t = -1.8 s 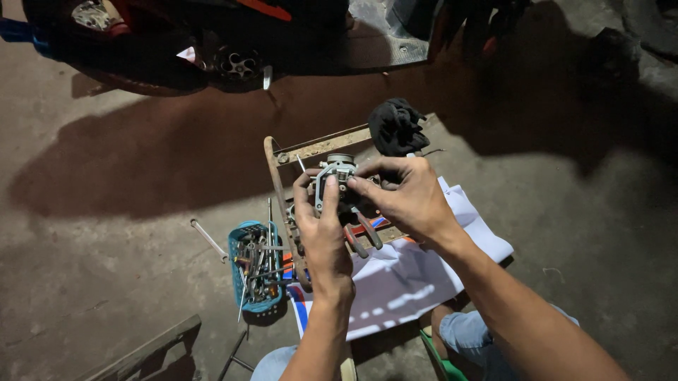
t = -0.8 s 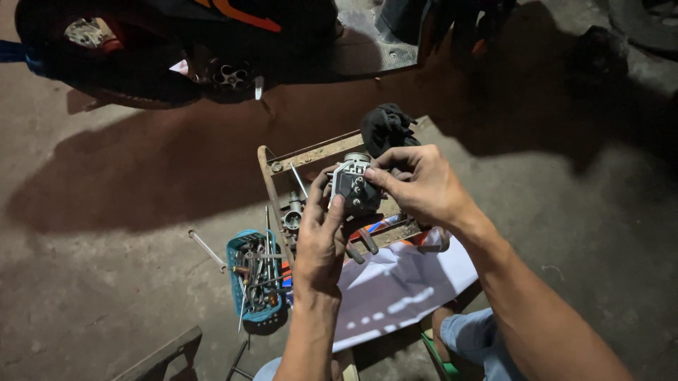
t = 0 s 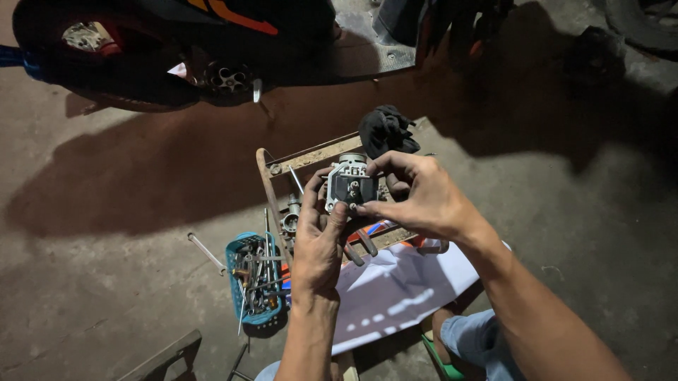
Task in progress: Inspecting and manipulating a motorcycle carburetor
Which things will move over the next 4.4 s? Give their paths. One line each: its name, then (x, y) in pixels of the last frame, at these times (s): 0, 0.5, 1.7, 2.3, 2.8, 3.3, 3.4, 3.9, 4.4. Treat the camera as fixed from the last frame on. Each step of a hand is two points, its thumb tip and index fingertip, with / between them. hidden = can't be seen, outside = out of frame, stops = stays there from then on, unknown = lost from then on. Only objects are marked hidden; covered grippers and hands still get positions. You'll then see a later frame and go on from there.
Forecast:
right hand: (369, 211)/(367, 182) (367, 211)/(368, 179) (366, 210)/(367, 178) (373, 186)/(367, 180) (375, 179)/(374, 183) (379, 183)/(379, 189) (376, 182)/(377, 189) (381, 176)/(378, 178) (398, 178)/(382, 163)

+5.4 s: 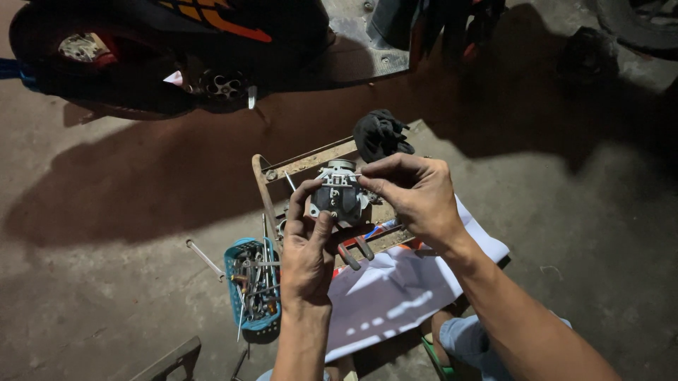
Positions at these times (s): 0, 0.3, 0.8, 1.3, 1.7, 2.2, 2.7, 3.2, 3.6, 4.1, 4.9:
left hand: (324, 212)/(316, 183) (322, 211)/(314, 181) (320, 217)/(315, 188) (321, 220)/(320, 191) (333, 224)/(329, 193) (328, 217)/(322, 188) (337, 218)/(324, 182) (340, 218)/(300, 169) (346, 216)/(307, 168) (350, 216)/(323, 169) (347, 218)/(319, 171)
right hand: (359, 184)/(360, 172) (358, 189)/(359, 178) (360, 183)/(359, 186) (358, 184)/(360, 188) (361, 184)/(366, 193) (366, 182)/(360, 183) (362, 182)/(360, 183) (352, 212)/(354, 159) (362, 205)/(361, 155) (364, 203)/(362, 157) (358, 200)/(359, 160)

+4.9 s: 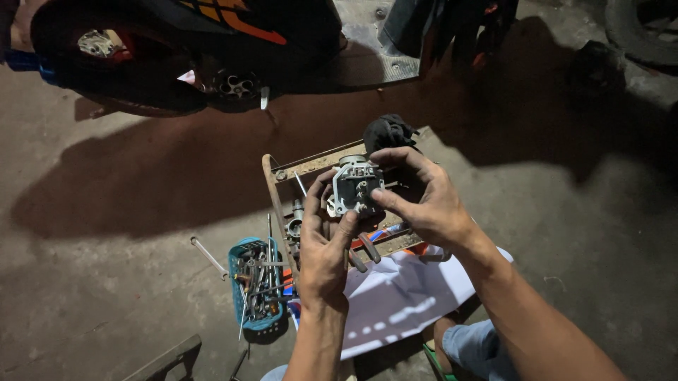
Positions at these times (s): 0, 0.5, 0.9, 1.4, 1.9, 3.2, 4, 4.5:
silver carburetor with black float: (357, 187) (356, 186) (354, 185) (339, 181) stops
left hand: (359, 215)/(331, 168) (369, 217)/(336, 171) (361, 210)/(328, 166) (331, 208)/(309, 180) (331, 204)/(307, 174) (336, 209)/(308, 172) (331, 209)/(306, 177) (335, 206)/(308, 172)
right hand: (370, 198)/(372, 159) (374, 200)/(372, 158) (377, 196)/(375, 157) (350, 223)/(349, 186) (353, 221)/(350, 183) (349, 208)/(355, 165) (346, 217)/(347, 177) (350, 213)/(361, 162)

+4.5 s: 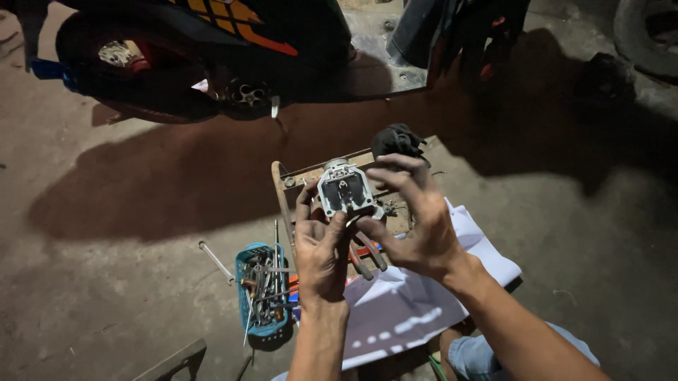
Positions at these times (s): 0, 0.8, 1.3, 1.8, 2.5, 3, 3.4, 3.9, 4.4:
left hand: (341, 214)/(316, 181) (352, 215)/(327, 177) (338, 213)/(313, 179) (342, 215)/(316, 182) (338, 213)/(313, 181) (324, 212)/(319, 179) (341, 219)/(318, 176) (358, 218)/(332, 184) (326, 207)/(312, 170)
right hand: (355, 220)/(366, 171) (355, 219)/(364, 165) (348, 236)/(350, 190) (349, 232)/(353, 194) (351, 230)/(354, 193) (349, 221)/(365, 163) (348, 219)/(359, 164) (344, 220)/(361, 163) (360, 216)/(363, 161)

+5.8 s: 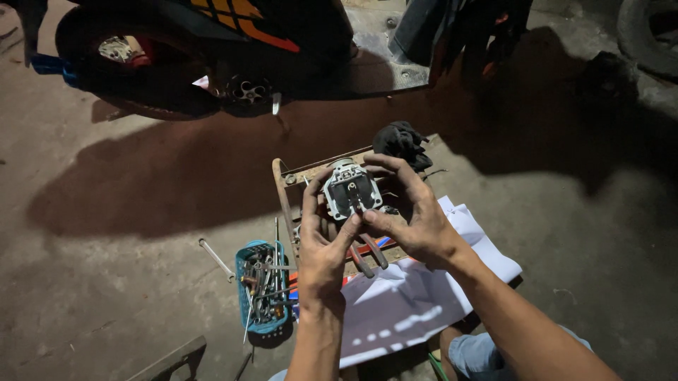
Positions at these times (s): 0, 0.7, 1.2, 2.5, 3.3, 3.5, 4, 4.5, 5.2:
silver carburetor with black float: (351, 189) (354, 191) (353, 190) (343, 190) (341, 195) (333, 190) (338, 186) (344, 187) (348, 186)
left hand: (362, 218)/(328, 170) (363, 217)/(332, 170) (364, 216)/(331, 169) (347, 213)/(313, 165) (329, 221)/(323, 171) (325, 213)/(316, 164) (349, 213)/(308, 167) (354, 217)/(314, 174) (344, 204)/(317, 169)
right hand: (364, 217)/(367, 158) (370, 197)/(372, 160) (369, 198)/(370, 161) (366, 223)/(370, 177) (347, 235)/(356, 167) (352, 226)/(364, 158) (356, 193)/(359, 165) (361, 191)/(364, 169) (363, 190)/(364, 166)

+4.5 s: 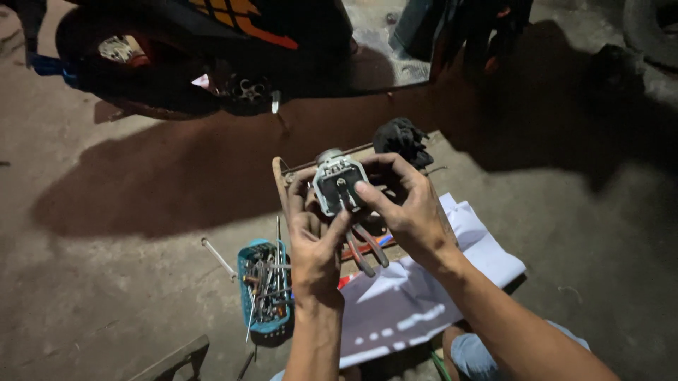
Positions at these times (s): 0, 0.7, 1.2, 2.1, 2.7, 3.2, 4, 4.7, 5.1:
silver carburetor with black float: (340, 183) (344, 182) (347, 183) (351, 184) (351, 183) (346, 181) (350, 179) (356, 184) (356, 187)
left hand: (350, 214)/(310, 170) (340, 201)/(313, 165) (341, 204)/(319, 168) (346, 207)/(323, 170) (349, 205)/(324, 170) (337, 202)/(317, 172) (337, 199)/(324, 165) (350, 203)/(334, 165) (351, 209)/(333, 169)
right hand: (358, 187)/(361, 165) (360, 187)/(361, 162) (367, 182)/(367, 164) (368, 185)/(368, 163) (365, 183)/(368, 162) (357, 217)/(368, 169) (353, 213)/(358, 152) (355, 216)/(362, 158) (357, 225)/(361, 163)

